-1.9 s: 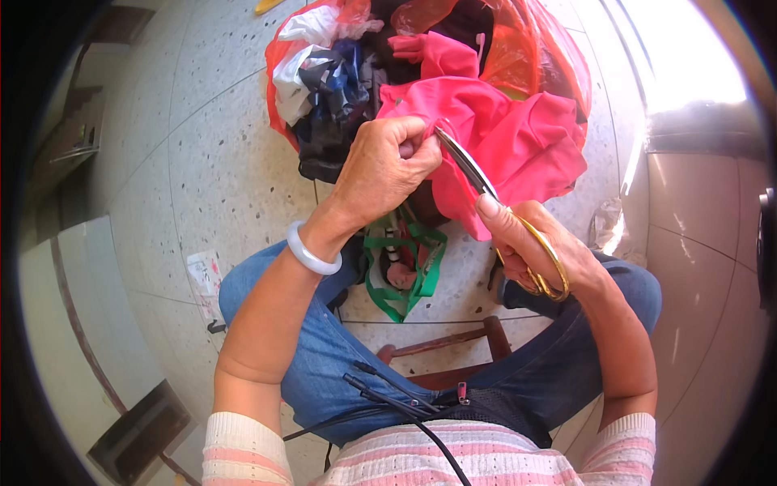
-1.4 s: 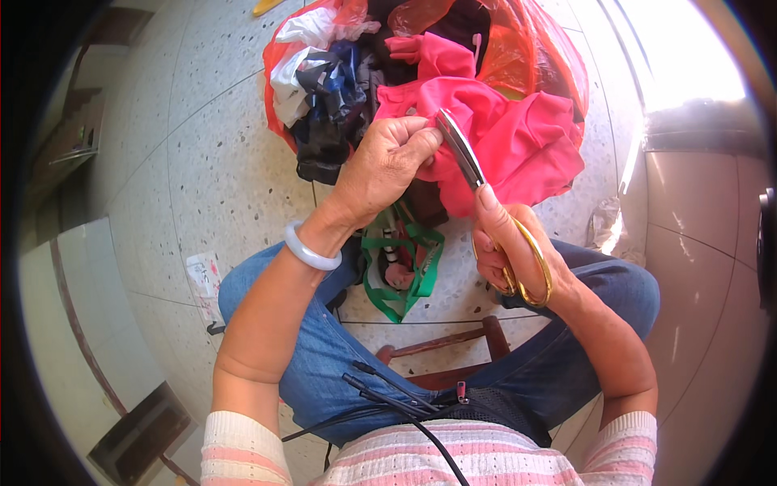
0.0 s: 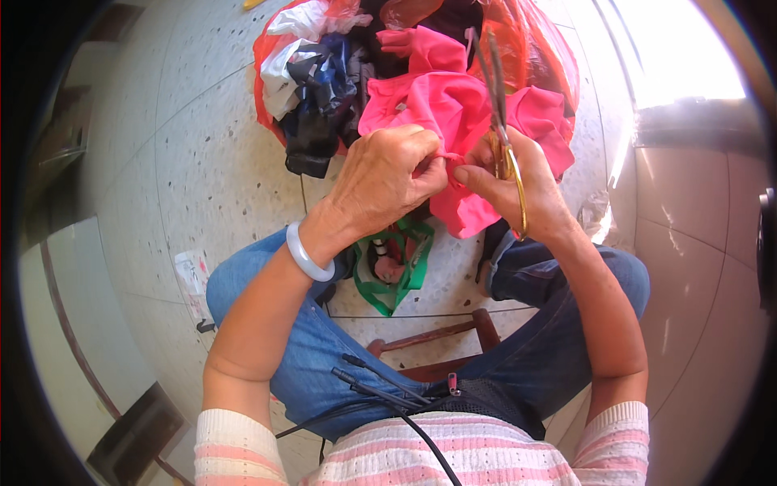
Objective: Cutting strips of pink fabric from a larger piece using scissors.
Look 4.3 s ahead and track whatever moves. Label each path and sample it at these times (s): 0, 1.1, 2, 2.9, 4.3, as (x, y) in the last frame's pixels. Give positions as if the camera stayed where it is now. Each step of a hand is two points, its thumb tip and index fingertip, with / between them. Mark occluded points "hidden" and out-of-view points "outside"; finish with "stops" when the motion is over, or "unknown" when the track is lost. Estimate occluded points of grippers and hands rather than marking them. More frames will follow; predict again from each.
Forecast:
gold-handled scissors: (501, 131) (510, 107) (476, 123) (478, 102) (487, 106)
left hand: (429, 165)/(432, 151) (430, 151)/(429, 145) (435, 154)/(421, 176) (421, 145)/(415, 170) (420, 140)/(427, 152)
right hand: (458, 176)/(485, 167) (455, 136)/(484, 145) (458, 143)/(473, 132) (451, 134)/(465, 134) (440, 149)/(470, 147)

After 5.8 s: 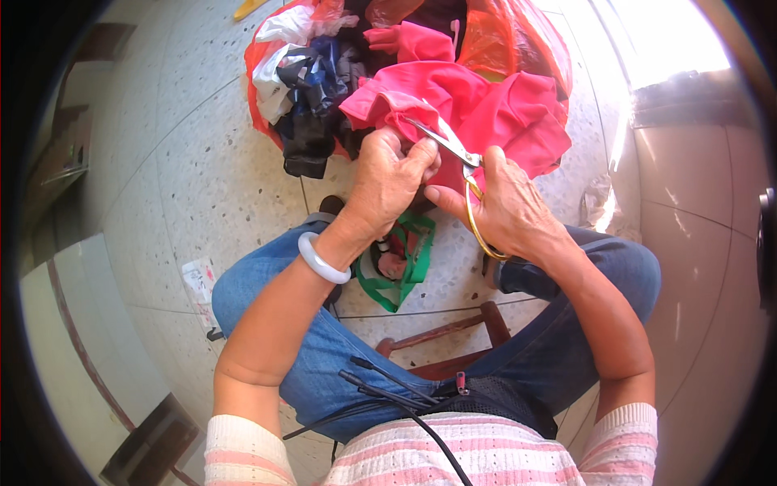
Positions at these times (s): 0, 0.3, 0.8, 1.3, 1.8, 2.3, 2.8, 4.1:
pink fabric garment: (467, 112) (471, 112) (446, 105) (446, 100) (459, 98) (467, 102) (446, 102) (448, 127)
gold-handled scissors: (469, 163) (479, 163) (476, 105) (476, 103) (475, 137) (464, 150) (504, 111) (487, 81)
left hand: (434, 136)/(436, 145) (412, 120)/(414, 133) (444, 146)/(444, 156) (424, 133)/(420, 145) (414, 114)/(425, 129) (426, 124)/(428, 133) (395, 112)/(403, 131) (411, 97)/(427, 114)
right hand: (437, 200)/(493, 179) (450, 185)/(500, 187) (434, 136)/(465, 139) (446, 118)/(457, 114) (448, 160)/(489, 161) (430, 190)/(485, 174) (457, 140)/(495, 153) (443, 105)/(456, 108)

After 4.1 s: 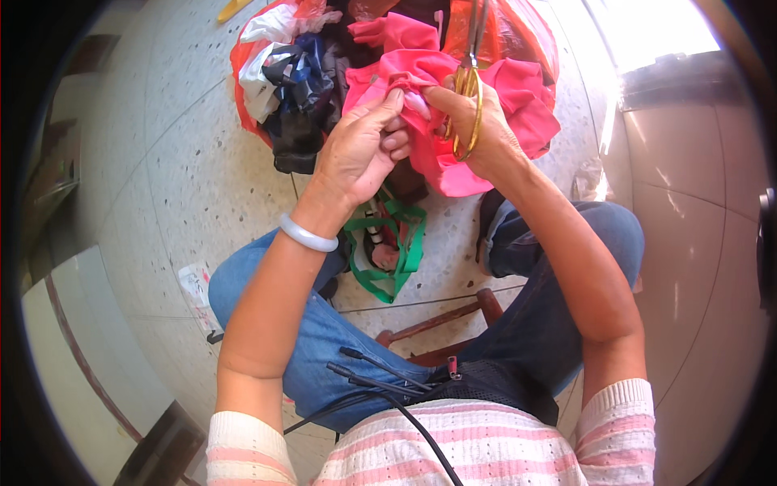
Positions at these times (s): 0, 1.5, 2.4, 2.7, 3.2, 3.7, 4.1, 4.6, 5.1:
pink fabric garment: (432, 115) (431, 114) (407, 131) (426, 109) (468, 109) (414, 144) (391, 149) (446, 127) (440, 132)
gold-handled scissors: (469, 68) (493, 83) stops
left hand: (394, 87)/(411, 103) (379, 93)/(388, 103) (179, 313)/(196, 316) (312, 368)/(318, 371) (409, 401)/(411, 399) (255, 392)/(258, 386) (387, 184)/(376, 173) (421, 118)/(429, 115) (412, 115)/(419, 109)
right hand: (426, 94)/(440, 97) (433, 85)/(440, 91) (430, 126)/(435, 126) (482, 130)/(476, 121) (484, 142)/(490, 121) (468, 133)/(466, 125) (440, 134)/(424, 132) (447, 101)/(445, 105) (450, 108)/(441, 100)

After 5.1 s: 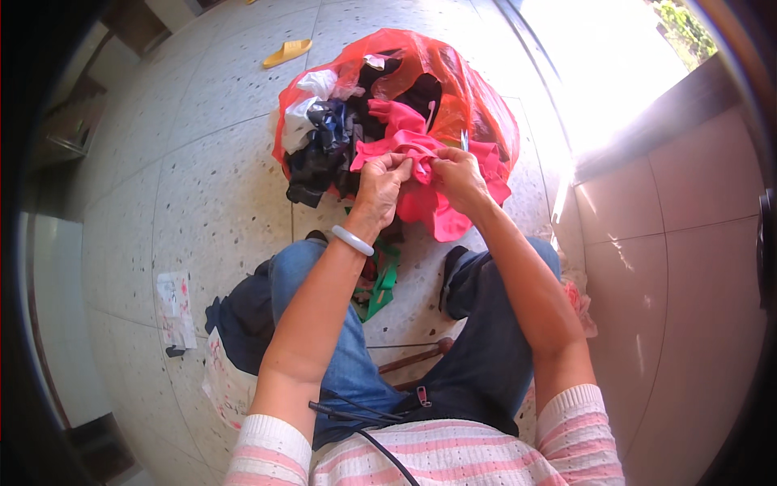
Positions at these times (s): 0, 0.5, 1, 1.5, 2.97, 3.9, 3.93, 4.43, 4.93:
pink fabric garment: (422, 173) (422, 155) (416, 155) (411, 164) (404, 173) (410, 168) (411, 169) (423, 163) (425, 166)
left hand: (407, 156)/(412, 154) (397, 150)/(406, 145) (364, 132)/(367, 128) (403, 146)/(404, 151) (350, 121)/(345, 123) (384, 134)/(379, 135) (385, 134)/(380, 134) (443, 219)/(416, 202) (402, 219)/(371, 214)
right hand: (431, 158)/(426, 154) (410, 160)/(414, 175) (379, 180)/(393, 195) (416, 145)/(419, 162) (378, 218)/(402, 228) (434, 133)/(433, 135) (438, 131)/(435, 136) (464, 124)/(467, 135) (454, 123)/(467, 117)

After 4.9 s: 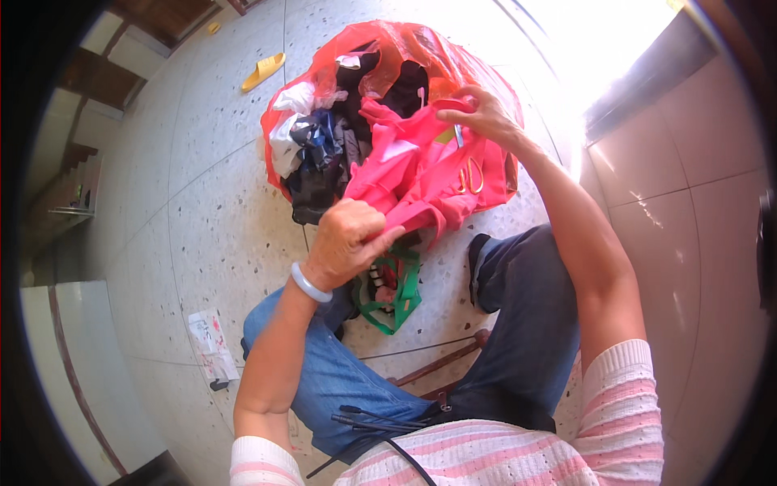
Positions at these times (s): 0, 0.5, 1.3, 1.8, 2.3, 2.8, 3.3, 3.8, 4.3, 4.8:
pink fabric garment: (419, 168) (390, 188) (420, 190) (398, 171) (405, 167) (401, 193) (401, 189) (404, 179) (411, 182) (396, 200)
left hand: (404, 235)/(370, 238) (337, 163)/(317, 173) (337, 142)/(345, 155) (308, 134)/(325, 139) (377, 157)/(375, 173) (318, 163)/(323, 156) (329, 138)/(347, 142) (390, 166)/(388, 172) (372, 153)/(377, 168) (382, 143)/(394, 150)
right hand: (442, 111)/(456, 101) (403, 175)/(407, 170) (462, 320)/(466, 312) (462, 205)/(454, 157) (376, 206)/(385, 194) (347, 278)/(357, 279) (415, 250)/(443, 245) (396, 198)/(406, 195) (378, 230)/(396, 229) (382, 206)/(404, 186)

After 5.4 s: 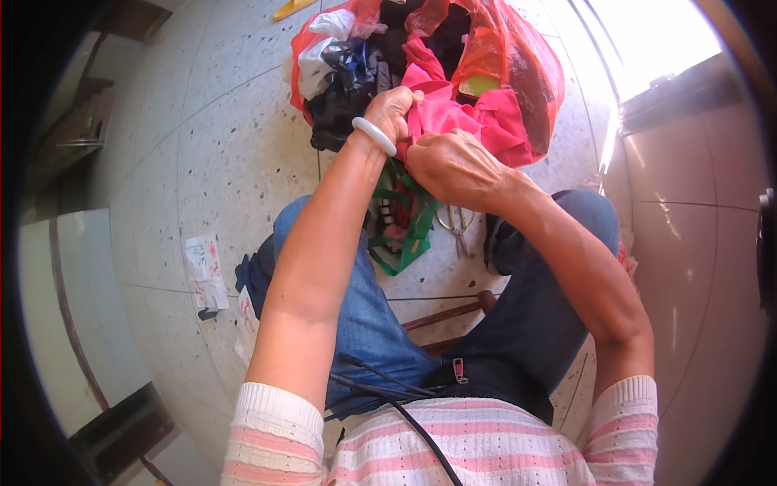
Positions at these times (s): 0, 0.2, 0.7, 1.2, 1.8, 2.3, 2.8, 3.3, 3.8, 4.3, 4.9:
pink fabric garment: (455, 122) (455, 117) (426, 136) (443, 135) (435, 136) (446, 128) (421, 104) (440, 104) (447, 116) (457, 105) (458, 107)
gold-handled scissors: (459, 232) (459, 232) (459, 232) (459, 232) (459, 232) (459, 232) (457, 232) (476, 223) (493, 94) (490, 81) (495, 96)
left hand: (425, 89)/(431, 93) (418, 71)/(430, 80) (419, 69)/(436, 82) (444, 111)/(443, 101) (431, 108)/(435, 102) (414, 81)/(422, 80) (406, 72)/(418, 71) (413, 78)/(420, 75) (426, 78)/(431, 70) (442, 77)/(443, 67) (438, 83)/(435, 73)
right hand: (423, 170)/(431, 171) (411, 161)/(428, 162) (432, 133)/(423, 111) (455, 107)/(457, 102) (453, 110)/(447, 108) (486, 173)/(489, 174) (453, 221)/(444, 216) (488, 219)/(487, 215) (477, 144)/(502, 131) (466, 131)/(506, 113) (461, 143)/(506, 120)

